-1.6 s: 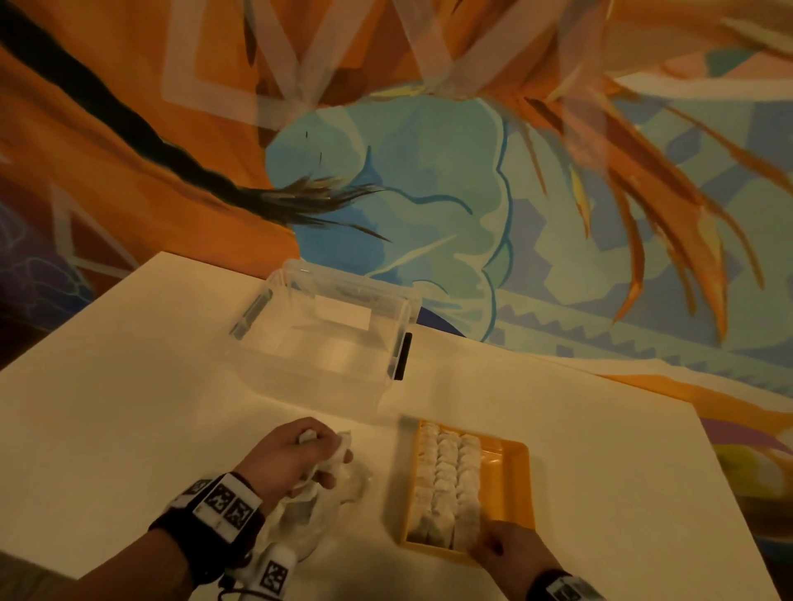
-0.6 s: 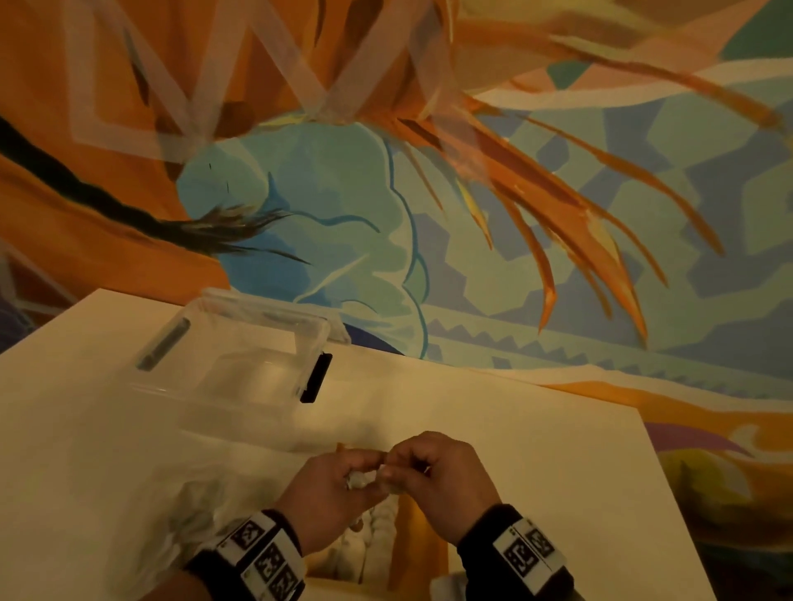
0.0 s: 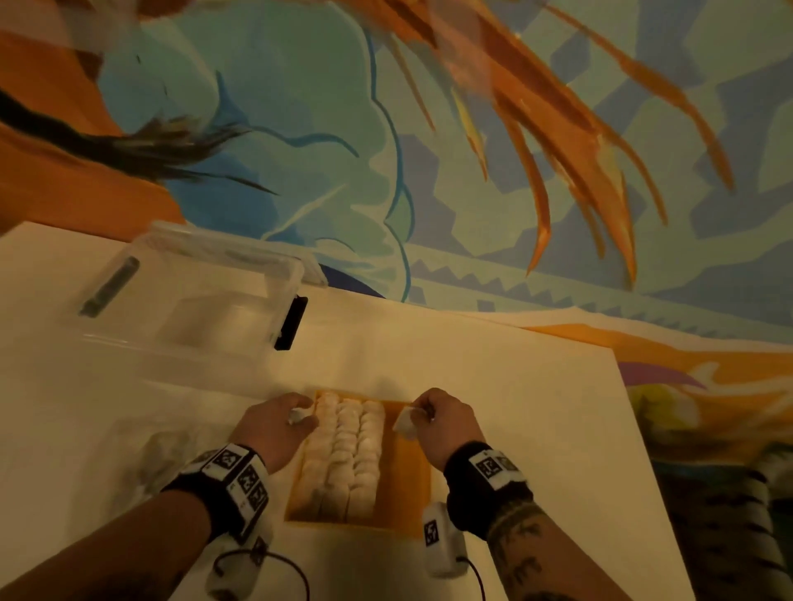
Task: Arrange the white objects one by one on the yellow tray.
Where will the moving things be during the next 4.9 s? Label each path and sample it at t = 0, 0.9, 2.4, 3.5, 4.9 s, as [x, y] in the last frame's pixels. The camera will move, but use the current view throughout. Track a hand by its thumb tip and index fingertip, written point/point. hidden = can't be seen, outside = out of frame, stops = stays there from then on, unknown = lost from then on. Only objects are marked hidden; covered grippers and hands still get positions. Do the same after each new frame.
small white pouch: [299, 415] [298, 431] [385, 442] [394, 422] hidden
left hand: [318, 418]/[313, 404] [317, 431]/[309, 412] [383, 447]/[384, 439] [316, 435]/[308, 418] [335, 371]/[369, 395]
right hand: [417, 409]/[414, 410] [400, 433]/[405, 432] [398, 430]/[395, 439] [394, 409]/[404, 414] [349, 438]/[354, 439]

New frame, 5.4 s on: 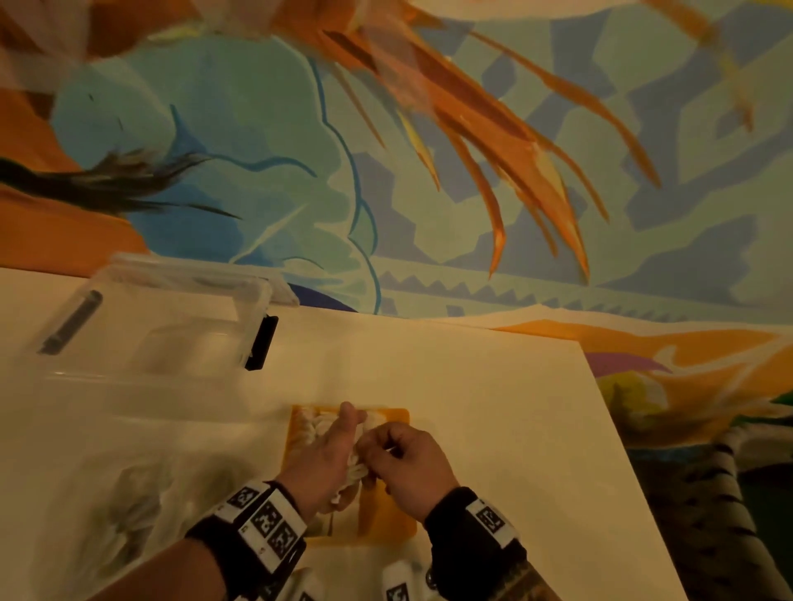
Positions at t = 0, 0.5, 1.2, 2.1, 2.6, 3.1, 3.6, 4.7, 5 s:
small white pouch: [358, 456] [377, 427] [369, 440] [375, 434] [371, 437] hidden hidden hidden hidden
small white pouch: hidden hidden hidden hidden hidden [341, 446] [377, 456] [374, 441] [372, 442]
left hand: [351, 398]/[378, 415] [372, 427]/[377, 418] [363, 461]/[355, 452] [293, 445]/[276, 427] [291, 438]/[277, 432] [342, 418]/[358, 422] [383, 472]/[383, 465] [294, 461]/[283, 429] [294, 459]/[290, 431]
right hand: [363, 439]/[364, 452] [396, 422]/[380, 424] [371, 435]/[371, 417] [385, 422]/[390, 418] [372, 440]/[366, 443] [336, 456]/[346, 457] [387, 447]/[387, 448] [373, 430]/[386, 439] [377, 440]/[384, 440]

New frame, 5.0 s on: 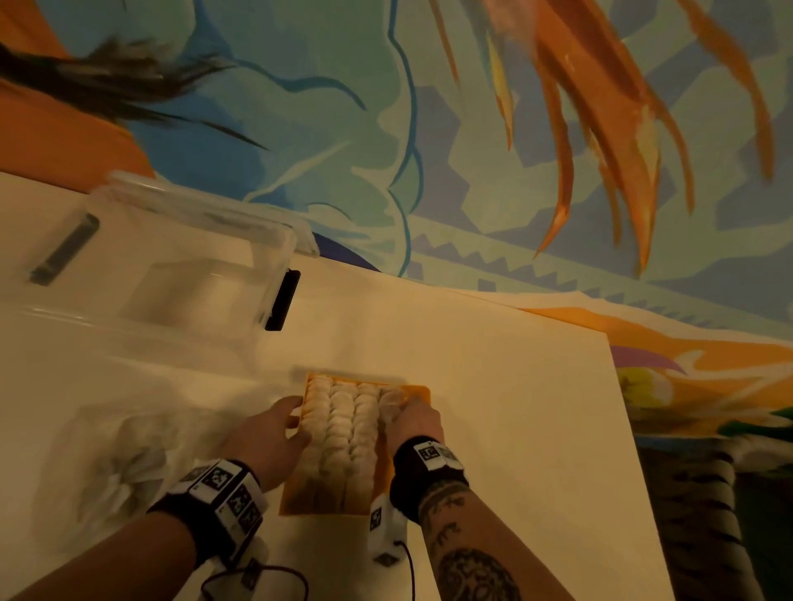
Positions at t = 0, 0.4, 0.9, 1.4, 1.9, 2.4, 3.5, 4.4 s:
left hand: [309, 429]/[305, 397] [309, 431]/[308, 398] [306, 426]/[301, 393] [310, 429]/[300, 396] [106, 480]/[116, 466] [137, 504]/[156, 473] [185, 479]/[195, 442] [117, 461]/[142, 436]
right hand: [396, 417]/[402, 417] [397, 413]/[407, 413] [381, 525]/[387, 521] [388, 512]/[386, 510] [371, 512]/[366, 499] [375, 512]/[365, 513] [376, 513]/[370, 513] [380, 513]/[376, 508]

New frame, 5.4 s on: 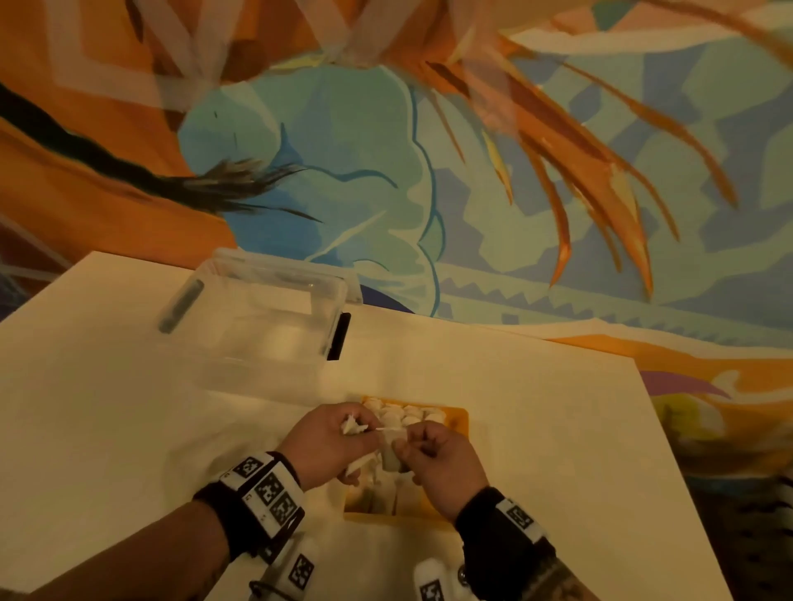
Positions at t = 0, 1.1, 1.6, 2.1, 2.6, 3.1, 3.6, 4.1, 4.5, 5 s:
small white pouch: [393, 446] [432, 444] [431, 447] hidden hidden hidden hidden hidden hidden hidden
small white pouch: hidden [349, 445] [346, 441] [412, 436] [439, 425] [436, 431] [441, 454] [432, 455] hidden hidden
left hand: [382, 439]/[377, 438] [366, 449]/[357, 425] [368, 441]/[356, 427] [410, 388]/[411, 408] [430, 412]/[425, 422] [439, 444]/[429, 452] [368, 435]/[355, 404] [367, 434]/[356, 403] [377, 421]/[372, 381] [427, 451]/[439, 426]
right hand: [397, 442]/[400, 447] [445, 445]/[448, 432] [433, 456]/[436, 456] [418, 425]/[420, 441] [452, 416]/[445, 418] [441, 436]/[439, 423] [451, 449]/[448, 444] [443, 451]/[443, 448] [437, 415]/[439, 407] [445, 439]/[441, 436]

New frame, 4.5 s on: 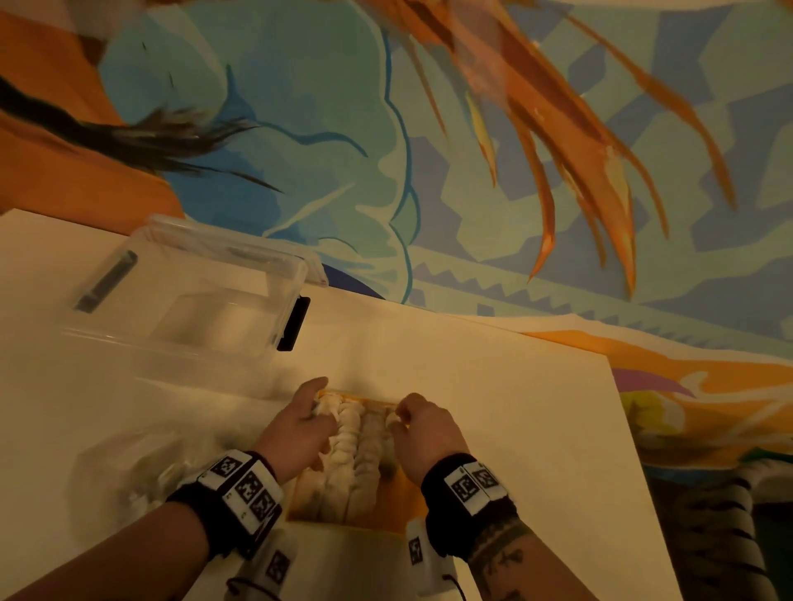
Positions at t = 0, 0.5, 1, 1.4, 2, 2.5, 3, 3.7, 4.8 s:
small white pouch: hidden [387, 451] [400, 446] [419, 431] [389, 463] [389, 466] [390, 470] [391, 476] [391, 476]
small white pouch: hidden [361, 436] [363, 445] [328, 430] [297, 449] [293, 442] [365, 452] [400, 483] [390, 488]
left hand: [328, 423]/[327, 377] [380, 461]/[396, 433] [395, 446]/[399, 461] [352, 426]/[353, 431] [315, 449]/[305, 439] [317, 452]/[301, 427] [401, 490]/[378, 406] [330, 445]/[326, 423] [309, 469]/[308, 430]
right hand: [396, 418]/[399, 409] [401, 449]/[396, 445] [401, 447]/[402, 441] [421, 426]/[420, 429] [393, 455]/[398, 451] [404, 456]/[406, 435] [363, 452]/[361, 449] [405, 463]/[403, 458] [362, 545]/[359, 529]

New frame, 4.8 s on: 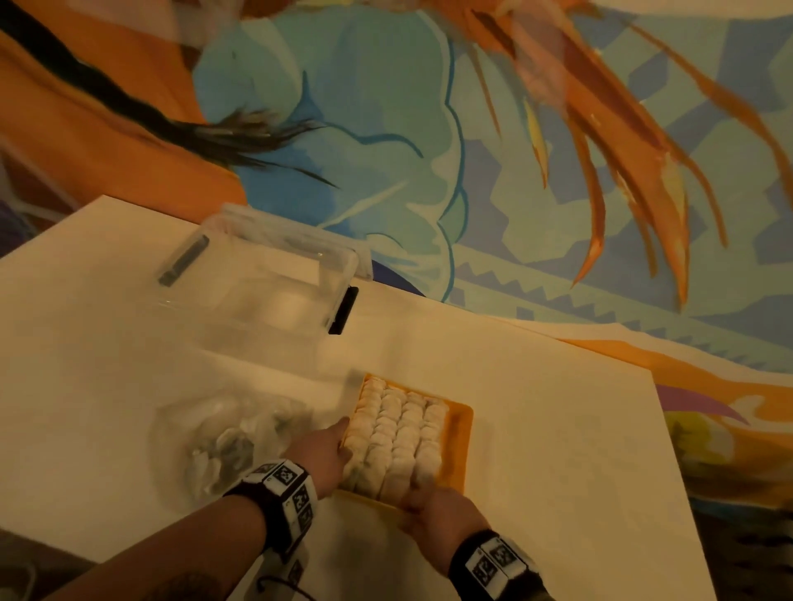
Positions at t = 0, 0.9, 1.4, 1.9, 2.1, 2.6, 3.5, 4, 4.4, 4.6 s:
small white pouch: hidden hidden [235, 407] [247, 428] hidden hidden [222, 417] [286, 352] [362, 421] [407, 402]
handful of white pouches: hidden hidden hidden hidden hidden hidden hidden [247, 396] [320, 402] [364, 402]
left hand: [352, 445]/[351, 410] [243, 450]/[248, 437] [244, 421]/[257, 412] [258, 437]/[259, 404] [258, 441]/[257, 417] [255, 421]/[265, 399] [222, 420]/[241, 408] [278, 354]/[302, 359] [361, 414]/[360, 418] [401, 410]/[398, 420]
right hand: [398, 520]/[395, 507] [395, 516]/[393, 508] [393, 509]/[396, 505] [393, 514]/[394, 506] [393, 514]/[393, 508] [395, 515]/[394, 511] [390, 510]/[389, 505] [290, 355]/[285, 352] [359, 399]/[352, 395] [400, 413]/[400, 408]

